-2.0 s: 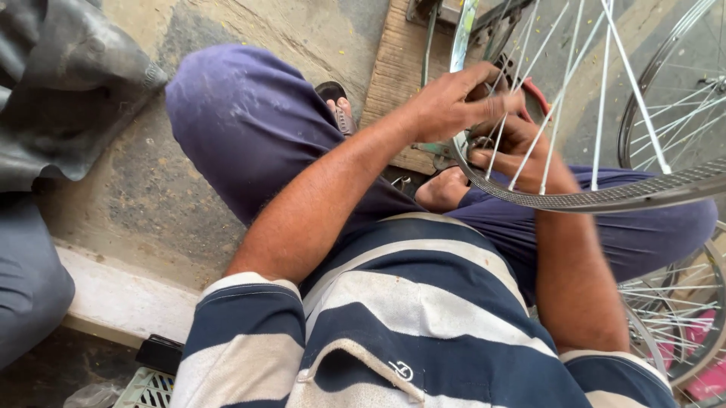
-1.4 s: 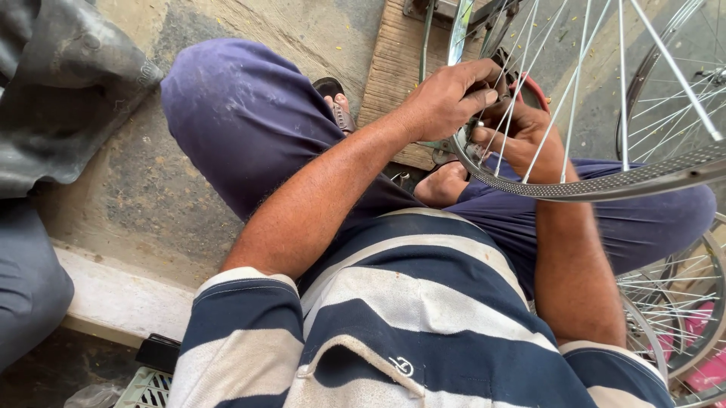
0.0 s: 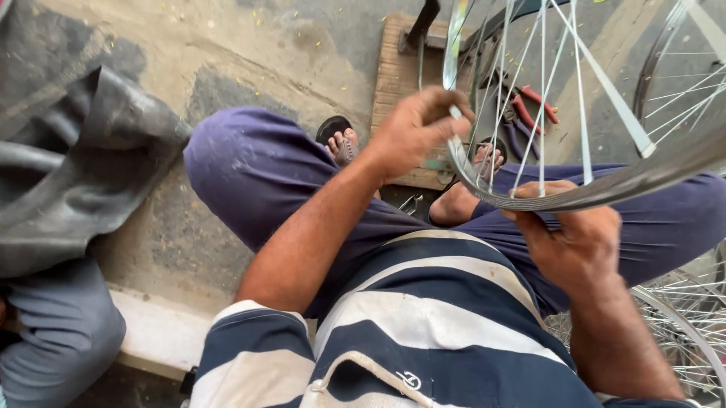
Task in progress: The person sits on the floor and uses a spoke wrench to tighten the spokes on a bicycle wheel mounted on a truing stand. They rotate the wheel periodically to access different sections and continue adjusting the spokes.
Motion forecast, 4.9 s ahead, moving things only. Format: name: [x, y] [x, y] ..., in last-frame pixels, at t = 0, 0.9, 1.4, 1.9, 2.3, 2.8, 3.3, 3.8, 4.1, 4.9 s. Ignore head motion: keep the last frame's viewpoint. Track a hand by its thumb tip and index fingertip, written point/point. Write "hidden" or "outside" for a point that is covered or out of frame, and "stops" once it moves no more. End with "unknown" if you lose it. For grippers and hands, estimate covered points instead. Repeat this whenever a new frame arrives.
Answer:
silver spoked bicycle wheel: [584, 91] [572, 93] [579, 100] [567, 103] [566, 99] [596, 39] outside outside outside outside
small round metal spoke wrench: [456, 113] [472, 157] [467, 162] [475, 158] [466, 157] [465, 145] [463, 132] [498, 114] hidden hidden
left hand: [464, 126]/[466, 105] [488, 165]/[466, 144] [476, 106]/[460, 77] [467, 113]/[462, 95] [476, 139]/[474, 123] [494, 157]/[475, 133] [469, 150]/[457, 128] [487, 122]/[506, 102] [473, 147]/[478, 128] [559, 180]/[550, 146]
right hand: [506, 205]/[515, 193] [480, 200]/[483, 186] [471, 174]/[474, 157] [481, 152]/[474, 135] [480, 157]/[477, 137] [478, 195]/[476, 184] [478, 189]/[482, 178] [533, 156]/[539, 140] [508, 141]/[500, 126] [484, 142]/[491, 122]

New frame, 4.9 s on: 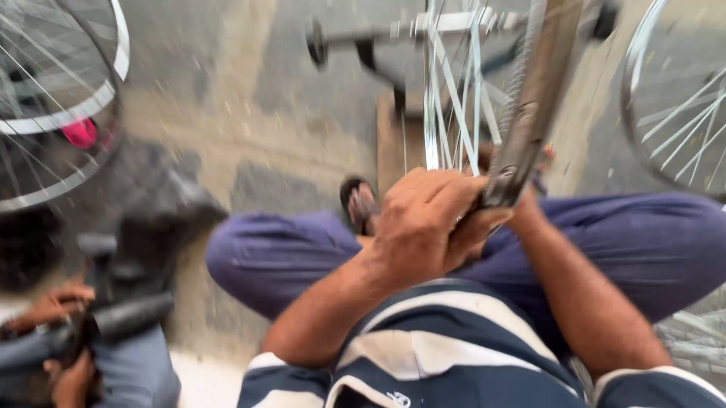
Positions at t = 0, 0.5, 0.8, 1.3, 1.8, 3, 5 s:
silver spoked bicycle wheel: [499, 68] [521, 156] [519, 153] [534, 145] [537, 149] [534, 140] [509, 129]
small round metal spoke wrench: hidden hidden hidden [457, 182] [468, 185] [487, 180] hidden
left hand: [491, 226]/[477, 199] [436, 242]/[434, 223] [450, 250]/[441, 232] [469, 152]/[456, 125] [472, 155]/[462, 128] [476, 161]/[455, 120] [553, 121]/[548, 107]
right hand: [470, 184]/[475, 165] [478, 166]/[484, 149] [471, 178]/[475, 158] [458, 191]/[460, 169] [469, 185]/[466, 170] [482, 184]/[480, 171] [469, 201]/[466, 182]

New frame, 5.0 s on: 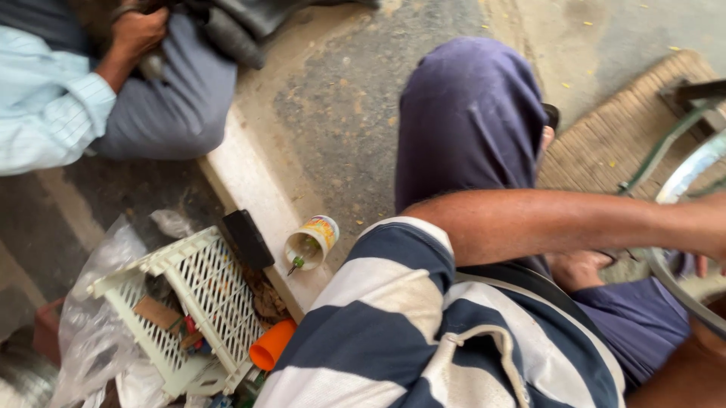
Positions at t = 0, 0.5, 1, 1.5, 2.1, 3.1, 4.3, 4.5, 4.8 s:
silver spoked bicycle wheel: [694, 232] outside outside outside outside outside outside outside outside
small round metal spoke wrench: hidden hidden [655, 259] [653, 265] [683, 289] [652, 257] hidden hidden [639, 284]
left hand: outside outside [705, 244]/[707, 237] [656, 278]/[657, 257] [683, 291]/[704, 296] [647, 271]/[675, 257] [640, 286]/[630, 254] [662, 298]/[665, 275] [654, 293]/[658, 274]
right hand: [626, 256]/[639, 239] [689, 299]/[701, 276] [650, 271]/[666, 256] [632, 286]/[654, 278] [651, 309]/[666, 308] [660, 315]/[673, 323] [624, 299]/[631, 293] [642, 317]/[660, 310] [636, 320]/[666, 312]

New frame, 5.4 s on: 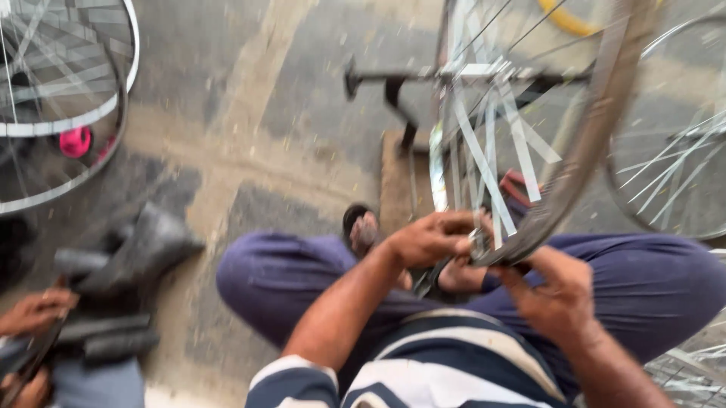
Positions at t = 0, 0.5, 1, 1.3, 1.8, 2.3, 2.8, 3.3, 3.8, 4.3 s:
silver spoked bicycle wheel: [528, 96] [521, 170] [517, 174] [525, 164] [535, 113] [508, 112] [517, 176] [513, 203] [507, 199] [519, 182]
small round metal spoke wrench: [476, 243] [450, 205] [456, 222] [458, 228] [461, 227] hidden hidden hidden hidden [454, 215]
left hand: [472, 247]/[490, 237] [459, 213]/[459, 195] [466, 233]/[467, 209] [462, 237]/[470, 220] [479, 230]/[458, 210] [451, 241]/[453, 218] [489, 268]/[478, 238] [437, 276]/[434, 257] [449, 283]/[443, 264] [462, 180]/[442, 143]
right hand: [497, 268]/[501, 251] [483, 258]/[494, 255] [480, 258]/[493, 256] [480, 262]/[490, 257] [472, 265]/[473, 254] [472, 244]/[467, 223] [444, 212]/[446, 196] [474, 194]/[479, 184] [465, 201]/[467, 185] [457, 215]/[449, 193]

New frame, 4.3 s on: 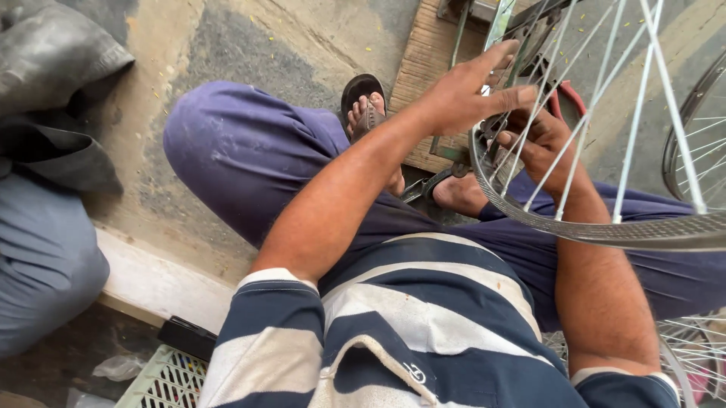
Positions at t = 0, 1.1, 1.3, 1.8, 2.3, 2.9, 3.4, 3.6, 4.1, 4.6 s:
silver spoked bicycle wheel: [601, 113] [618, 96] [619, 100] [619, 108] [597, 125] [623, 115] [632, 99] [635, 105] [621, 99] [632, 104]
small round metal spoke wrench: [497, 136] [505, 139] [568, 119] [520, 123] [521, 146] [515, 126] [538, 170] [541, 172] [549, 177] [523, 130]
left hand: [532, 92]/[516, 33] [546, 99]/[525, 43] [543, 81]/[528, 51] [549, 95]/[541, 61] [558, 101]/[545, 76] [557, 97]/[543, 71] [573, 95]/[547, 43] [556, 96]/[536, 40] [583, 93]/[561, 34] [531, 80]/[527, 59]
right hand: [501, 136]/[499, 106] [504, 151]/[524, 138] [552, 128]/[567, 116] [511, 137]/[514, 120] [522, 149]/[529, 134] [494, 129]/[514, 110] [540, 166]/[530, 146] [493, 142]/[509, 117] [560, 186]/[540, 153] [516, 139]/[525, 115]

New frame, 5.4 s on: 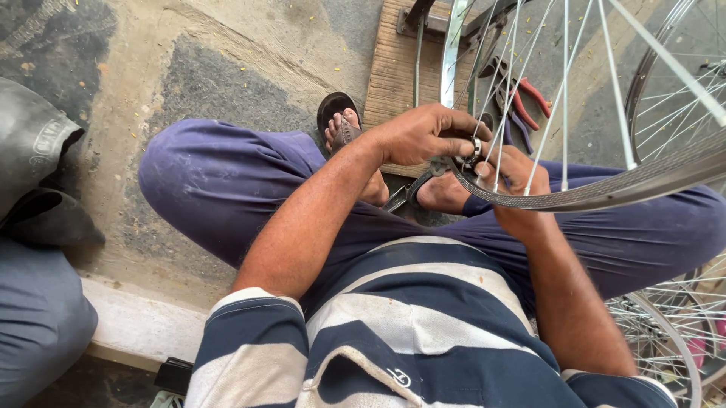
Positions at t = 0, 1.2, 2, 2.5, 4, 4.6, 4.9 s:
silver spoked bicycle wheel: [584, 91] [592, 68] [583, 100] [616, 51] [571, 112] [574, 109] [571, 93]
small round metal spoke wrench: [475, 148] [484, 178] [468, 141] [475, 155] [465, 147] [472, 150] [453, 146]
left hand: [471, 152]/[491, 133] [482, 187]/[501, 163] [472, 153]/[473, 125] [495, 168]/[478, 131] [485, 109]/[475, 57] [478, 128]/[474, 95] [460, 162]/[467, 141]
right hand: [477, 170]/[478, 144] [484, 206]/[497, 201] [485, 203]/[502, 188] [500, 210]/[512, 191] [468, 147]/[469, 131] [472, 151]/[474, 137] [481, 150]/[476, 139]

